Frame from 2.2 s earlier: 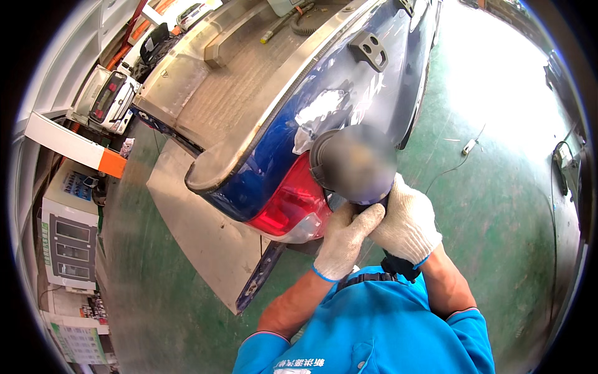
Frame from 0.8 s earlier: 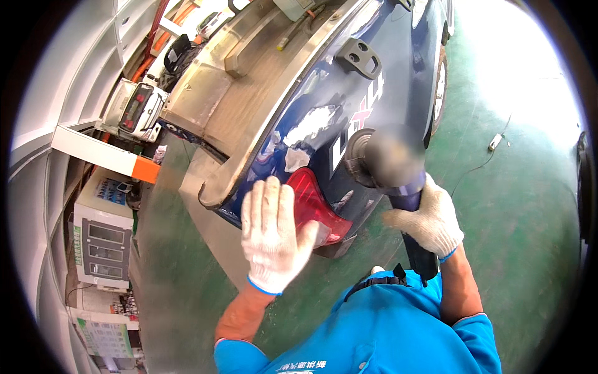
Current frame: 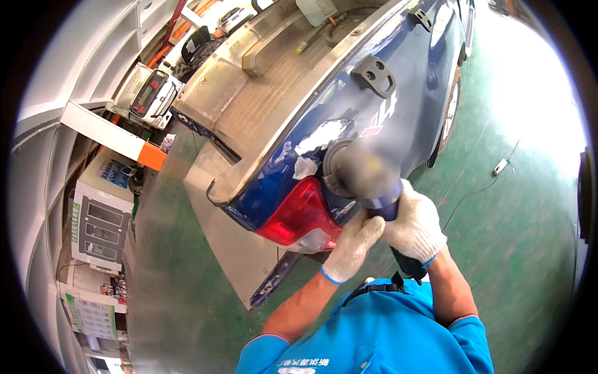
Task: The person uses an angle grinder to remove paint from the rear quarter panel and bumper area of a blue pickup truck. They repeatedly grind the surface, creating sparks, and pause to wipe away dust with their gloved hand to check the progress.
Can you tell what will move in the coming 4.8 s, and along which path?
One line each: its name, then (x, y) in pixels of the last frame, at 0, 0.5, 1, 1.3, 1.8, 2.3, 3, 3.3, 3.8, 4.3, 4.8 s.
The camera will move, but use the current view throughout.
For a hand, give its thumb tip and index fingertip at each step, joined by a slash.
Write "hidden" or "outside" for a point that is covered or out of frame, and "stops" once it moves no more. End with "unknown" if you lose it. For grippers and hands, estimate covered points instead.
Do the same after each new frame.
blue corded angle grinder: (380, 199) (366, 188) (366, 194) (368, 196) (372, 190) (377, 194) (359, 187) (361, 184) (367, 181) (366, 171) (365, 169)
left hand: (378, 220)/(384, 202) (368, 205)/(379, 189) (367, 210)/(377, 189) (370, 213)/(379, 192) (371, 202)/(382, 187) (373, 210)/(387, 194) (357, 204)/(381, 187) (359, 201)/(384, 187) (366, 195)/(388, 182) (373, 186)/(388, 167) (372, 182)/(387, 164)
right hand: (375, 220)/(392, 186) (365, 216)/(383, 176) (364, 216)/(380, 178) (364, 218)/(380, 179) (366, 211)/(383, 178) (364, 224)/(385, 184) (349, 222)/(375, 183) (349, 220)/(376, 181) (357, 212)/(380, 174) (367, 199)/(387, 161) (366, 196)/(385, 159)

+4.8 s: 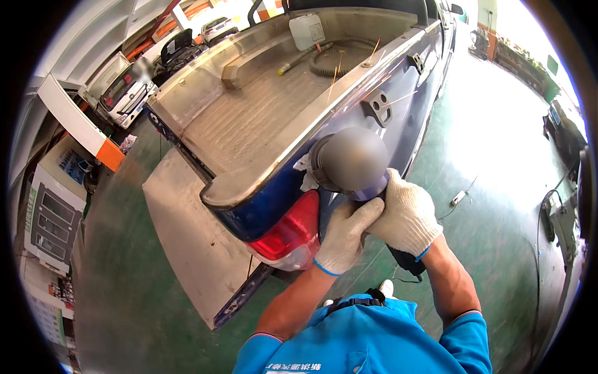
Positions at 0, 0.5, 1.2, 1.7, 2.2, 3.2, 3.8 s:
blue corded angle grinder: (366, 187) (371, 189) (369, 191) (371, 193) (385, 227) (428, 228) (412, 217)
left hand: (378, 198)/(384, 185) (379, 200)/(385, 194) (368, 199)/(377, 188) (375, 203)/(382, 197) (370, 254)/(364, 233) (302, 210)/(296, 171) (295, 230)/(292, 214)
right hand: (366, 212)/(382, 180) (363, 216)/(385, 188) (359, 215)/(372, 185) (364, 225)/(377, 198) (377, 249)/(390, 213) (417, 246)/(422, 224) (401, 242)/(405, 209)

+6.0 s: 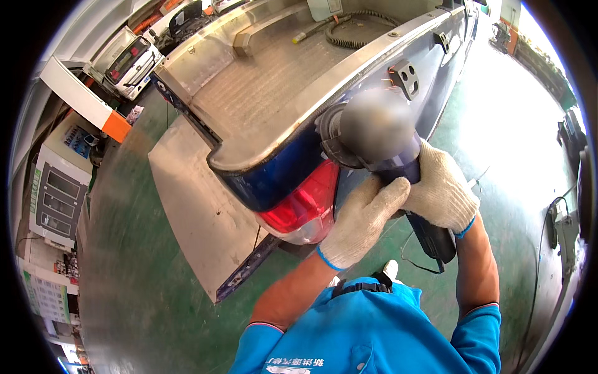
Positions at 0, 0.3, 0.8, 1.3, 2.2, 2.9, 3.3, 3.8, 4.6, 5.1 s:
blue corded angle grinder: (394, 164) (386, 176) (393, 183) (393, 179) (414, 178) (419, 185) (402, 175) (405, 177) (412, 185) (412, 181)
left hand: (402, 186)/(407, 171) (391, 199)/(398, 183) (398, 206)/(403, 189) (396, 203)/(401, 187) (426, 218)/(412, 178) (422, 209)/(428, 191) (408, 196)/(418, 180) (410, 204)/(417, 187) (418, 223)/(406, 191) (416, 222)/(406, 185)
right hand: (386, 197)/(397, 162) (383, 211)/(391, 164) (386, 216)/(393, 175) (384, 210)/(401, 180) (422, 172)/(399, 171) (403, 220)/(413, 174) (391, 214)/(402, 164) (394, 208)/(403, 178) (427, 170)/(394, 178) (423, 173)/(395, 176)

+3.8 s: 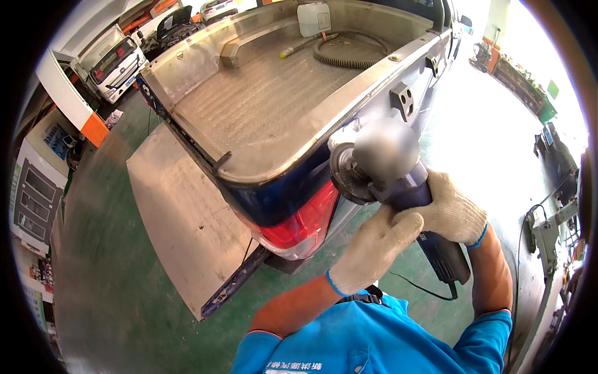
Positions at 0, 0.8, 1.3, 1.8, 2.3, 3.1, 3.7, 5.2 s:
blue corded angle grinder: (407, 192) (415, 199) (415, 195) (435, 217) (442, 211) (382, 193) (383, 181) (399, 189)
left hand: (415, 216)/(415, 201) (423, 233)/(407, 205) (422, 232)/(408, 199) (415, 262)/(406, 218) (362, 202)/(357, 163) (389, 206)/(387, 196) (389, 200)/(386, 187) (395, 214)/(389, 200)
right hand: (400, 221)/(403, 193) (430, 186)/(395, 193) (427, 188)/(396, 191) (447, 225)/(422, 211) (442, 225)/(429, 205) (383, 221)/(386, 175) (390, 209)/(394, 164) (395, 209)/(405, 190)

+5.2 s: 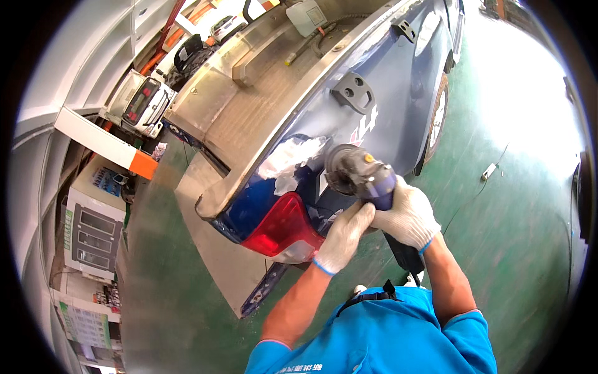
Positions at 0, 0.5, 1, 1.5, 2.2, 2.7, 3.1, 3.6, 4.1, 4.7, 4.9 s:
blue corded angle grinder: (377, 189) (456, 217) (436, 210) (351, 201) (350, 200) (367, 185) (364, 188) (370, 187) (370, 184) (365, 188) (360, 179)
left hand: (369, 218)/(371, 202) (296, 205)/(289, 161) (393, 254)/(384, 228) (370, 218)/(370, 200) (370, 216)/(369, 198) (376, 201)/(378, 192) (376, 200)/(379, 193) (376, 196)/(382, 192) (372, 197)/(379, 191) (371, 203)/(377, 191) (374, 195)/(377, 182)
right hand: (368, 213)/(389, 187) (446, 224)/(451, 213) (424, 226)/(434, 205) (359, 223)/(368, 184) (359, 221)/(369, 181) (360, 209)/(374, 181) (362, 211)/(373, 180) (365, 207)/(371, 184) (362, 208)/(369, 184) (362, 213)/(374, 180) (362, 203)/(376, 171)

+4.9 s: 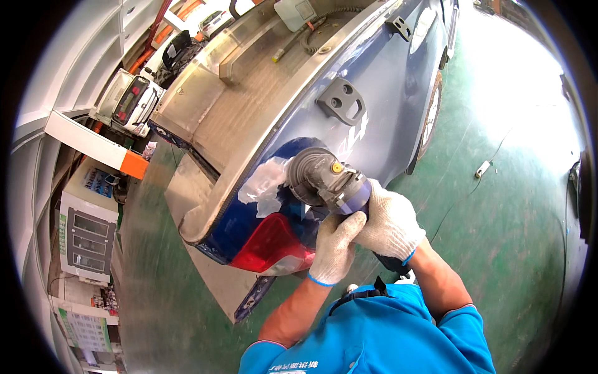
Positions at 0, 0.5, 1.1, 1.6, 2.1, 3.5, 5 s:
blue corded angle grinder: (348, 194) (348, 192) (344, 189) (358, 188) (361, 186) (440, 257) (332, 241)
left hand: (362, 214)/(366, 197) (361, 214)/(364, 195) (361, 211)/(363, 189) (367, 207)/(372, 191) (373, 202)/(377, 195) (279, 264)/(278, 230) (331, 263)/(344, 238)
right hand: (349, 221)/(365, 184) (352, 219)/(363, 180) (349, 214)/(364, 180) (356, 212)/(374, 187) (357, 214)/(375, 189) (430, 263)/(437, 256) (320, 262)/(346, 232)

